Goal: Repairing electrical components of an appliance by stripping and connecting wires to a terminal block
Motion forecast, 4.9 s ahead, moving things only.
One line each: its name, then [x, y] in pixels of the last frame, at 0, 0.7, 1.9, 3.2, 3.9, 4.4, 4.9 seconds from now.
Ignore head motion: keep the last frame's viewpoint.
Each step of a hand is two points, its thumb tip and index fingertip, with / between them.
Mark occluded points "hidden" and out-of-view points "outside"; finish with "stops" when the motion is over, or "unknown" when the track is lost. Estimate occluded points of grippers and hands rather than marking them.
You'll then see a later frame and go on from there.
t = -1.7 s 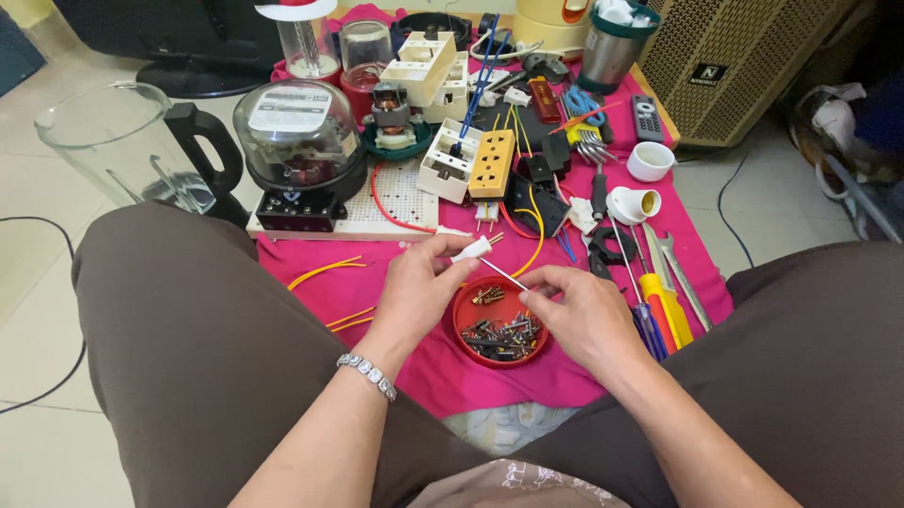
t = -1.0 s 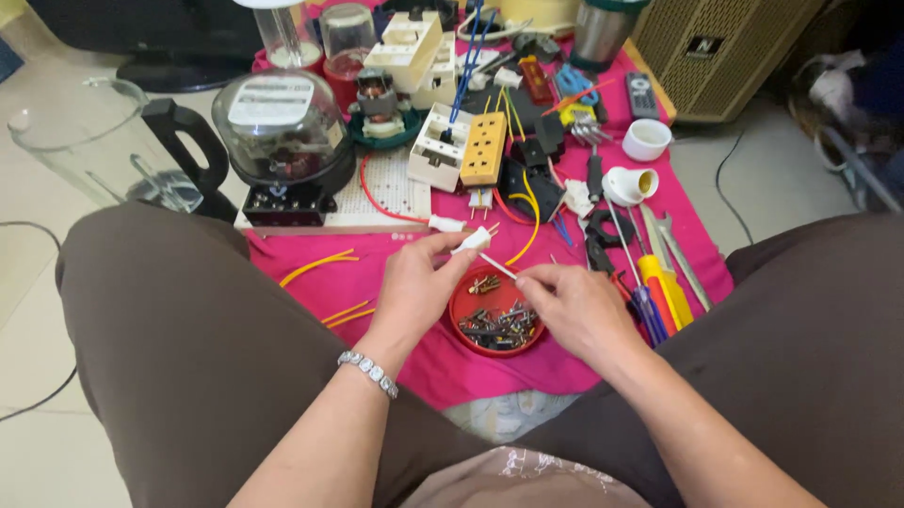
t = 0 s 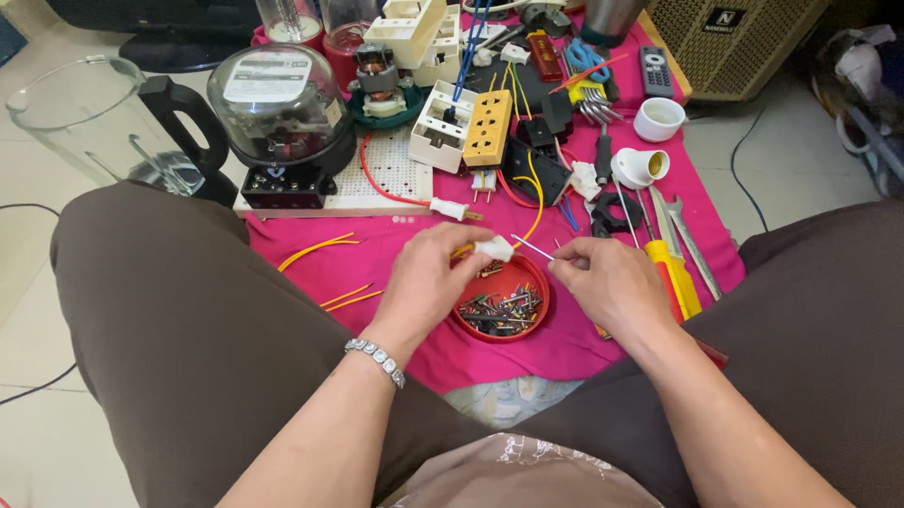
white two-pin plug with yellow wire: [494, 250] [449, 202] [471, 212] [489, 229] [493, 242] stops
long red-handled screwdriver: [619, 299] [555, 315] [547, 325] [557, 350] [551, 363] stops
left hand: [486, 262]/[492, 239] [435, 211]/[443, 208] [466, 227]/[463, 210] [482, 248]/[477, 227] [487, 257]/[484, 237] stops
right hand: [562, 271]/[556, 266] [518, 268]/[507, 267] [502, 263]/[500, 264] [501, 270]/[503, 272] stops

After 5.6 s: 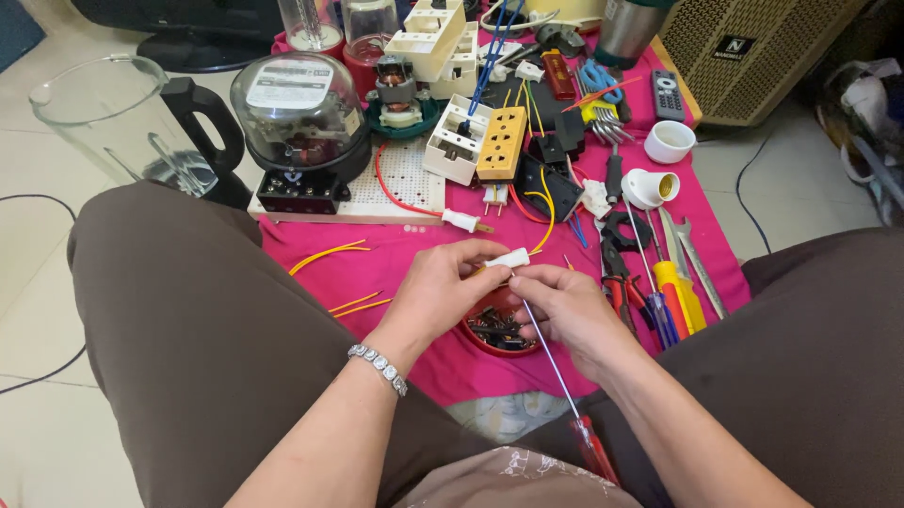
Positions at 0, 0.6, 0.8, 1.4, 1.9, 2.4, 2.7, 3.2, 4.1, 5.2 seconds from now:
white two-pin plug with yellow wire: [510, 260] [496, 257] [494, 254] [465, 220] [467, 218] [472, 224] [465, 218] [473, 219] [486, 231] [495, 242]
long red-handled screwdriver: [561, 381] [565, 379] [567, 378] [595, 318] [576, 336] [595, 384] stops
small orange tester screwdriver: [571, 265] [571, 265] [571, 265] [571, 265] [571, 265] [579, 307] [548, 263] [506, 286] [517, 297] [540, 310]
left hand: [502, 278]/[503, 254] [496, 277]/[500, 243] [495, 279]/[498, 247] [462, 227]/[463, 225] [459, 225]/[455, 223] [462, 230]/[459, 223] [450, 225]/[451, 221] [459, 223]/[461, 216] [475, 239]/[475, 228] [484, 252]/[487, 236]
right hand: [511, 280]/[508, 280] [518, 281]/[517, 268] [516, 278]/[515, 264] [597, 225]/[602, 215] [568, 255]/[562, 244] [581, 312]/[591, 312] [555, 275]/[544, 255] [512, 292]/[502, 273] [506, 293]/[497, 288] [532, 279]/[502, 292]

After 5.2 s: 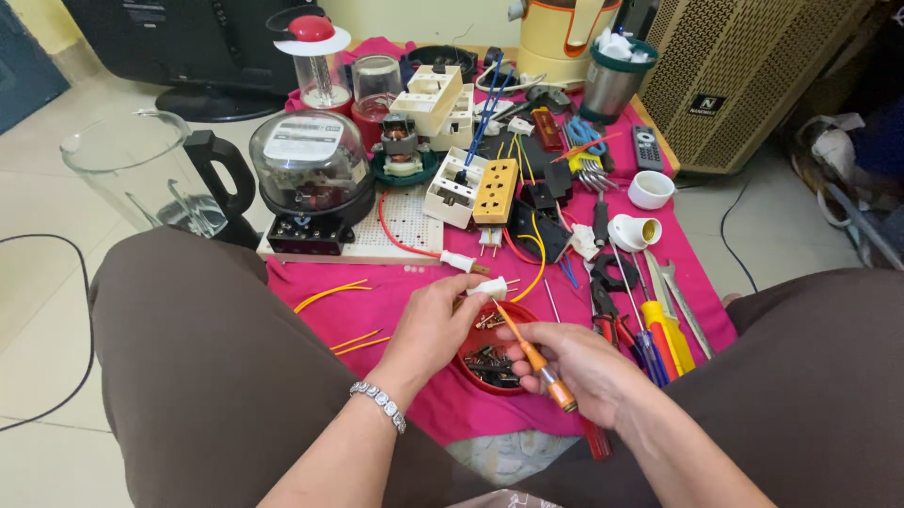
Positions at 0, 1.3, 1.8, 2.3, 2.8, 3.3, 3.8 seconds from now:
white two-pin plug with yellow wire: [490, 289] [502, 307] [497, 309] [486, 279] [486, 277] [470, 277] [447, 268]
small orange tester screwdriver: [534, 356] [528, 352] [528, 356] [540, 347] [504, 319] [566, 292] [566, 312]
left hand: [480, 299]/[483, 283] [504, 322]/[509, 298] [498, 323]/[503, 301] [485, 289]/[483, 279] [478, 282]/[480, 278] [467, 284]/[467, 277] [444, 275]/[438, 270]
right hand: [526, 325]/[498, 338] [524, 352]/[524, 344] [527, 351]/[526, 343] [511, 307]/[507, 313] [488, 291]/[496, 287] [570, 300]/[569, 286] [574, 328]/[572, 285]

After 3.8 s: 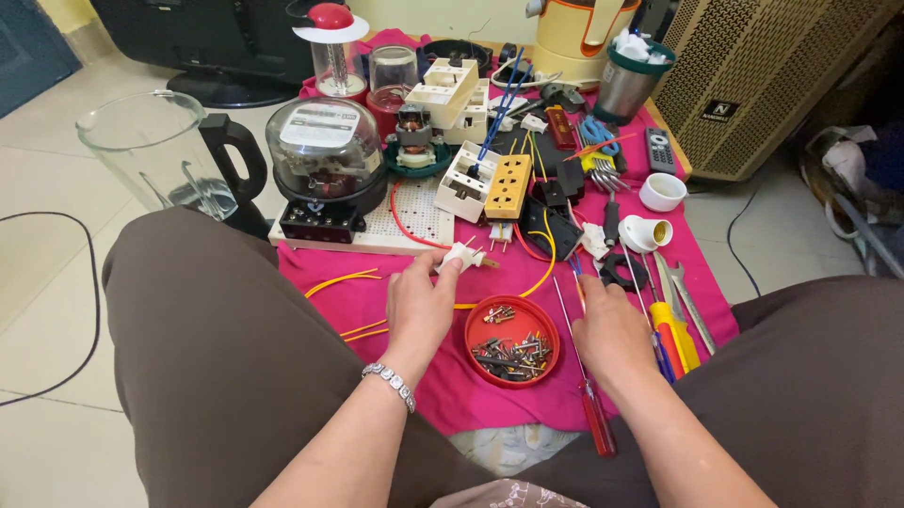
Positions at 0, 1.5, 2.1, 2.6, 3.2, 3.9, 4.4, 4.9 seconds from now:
long red-handled screwdriver: [583, 370] [546, 356] [547, 361] [613, 346] [583, 360] [600, 373] stops
small orange tester screwdriver: [583, 302] [591, 308] [591, 308] [591, 308] [562, 317] [593, 256] [484, 279] [496, 285]
left hand: [458, 264]/[451, 259] [457, 257]/[456, 255] [465, 265]/[466, 261] [452, 261]/[447, 258] [439, 252]/[446, 256] [466, 249]/[461, 245] stops
right hand: [583, 322]/[583, 280] [518, 325]/[504, 299] [514, 320]/[502, 295] [606, 314]/[597, 290] [571, 322]/[589, 328] [617, 246]/[616, 238] [490, 287]/[478, 267] [498, 296]/[490, 274]

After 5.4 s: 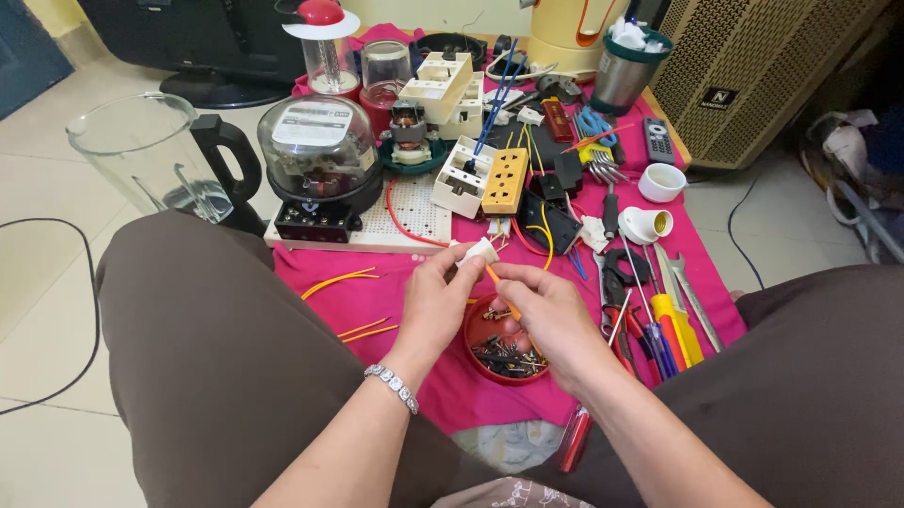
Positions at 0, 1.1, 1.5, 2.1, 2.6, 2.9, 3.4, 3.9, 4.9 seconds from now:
white two-pin plug with yellow wire: [479, 254] [497, 288] [502, 308] [477, 265] [491, 268] [510, 284] [515, 277] [509, 280] [411, 246]
small orange tester screwdriver: [510, 303] [589, 306] [582, 312] [590, 287] [559, 321] stops
white plug cover: hidden hidden hidden hidden hidden [510, 282] [516, 275] [513, 276] [568, 271]
left hand: [477, 262]/[475, 251] [499, 299]/[501, 283] [503, 318]/[508, 308] [474, 270]/[476, 261] [506, 287]/[496, 244] [521, 312]/[518, 259] [517, 293]/[510, 265] [506, 290]/[508, 269] [422, 246]/[419, 244]
right hand: [502, 285]/[496, 272] [574, 278]/[570, 263] [564, 287]/[563, 272] [581, 301]/[585, 279] [539, 284]/[543, 269] [519, 282]/[514, 282] [518, 282]/[515, 275] [519, 284]/[515, 278] [582, 279]/[586, 268]

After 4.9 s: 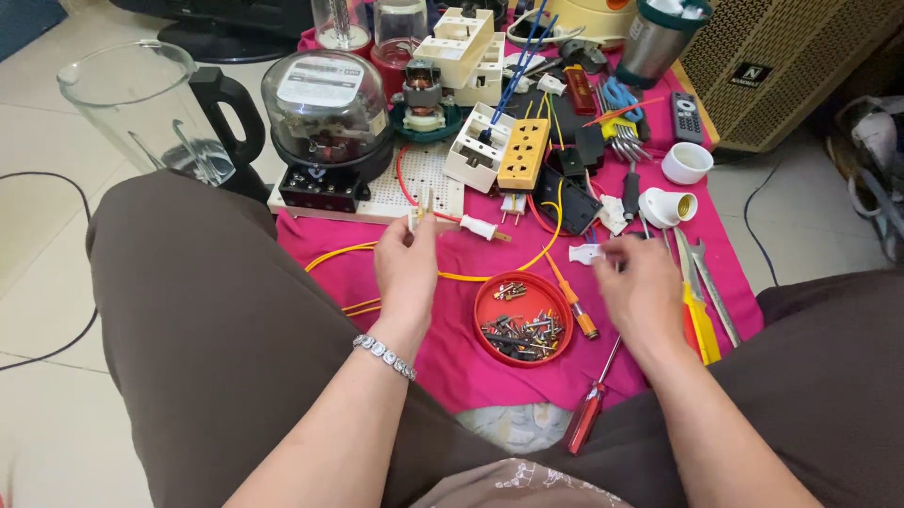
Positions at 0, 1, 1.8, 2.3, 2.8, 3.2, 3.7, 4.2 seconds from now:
white two-pin plug with yellow wire: [421, 220] [456, 230] [462, 238] [459, 230] [445, 234] [440, 229] [441, 226] [452, 224]
small orange tester screwdriver: [571, 296] [488, 274] [489, 274] [518, 272] [545, 270] [530, 306] [626, 243] [669, 214]
white plug cover: [585, 254] [588, 255] [588, 255] [588, 255] [588, 255] [588, 255] [588, 255] [619, 226]
left hand: [433, 221]/[430, 218] [440, 209]/[449, 215] [458, 215]/[454, 215] [455, 226]/[461, 234] [440, 223]/[446, 224] [432, 215]/[434, 207] [432, 213]/[436, 206] [446, 214]/[454, 206]
right hand: [599, 264]/[603, 252] [489, 285]/[478, 251] [493, 290]/[476, 251] [489, 293]/[462, 249] [550, 283]/[521, 241] [543, 322]/[513, 289] [609, 259]/[612, 251] [635, 221]/[644, 228]

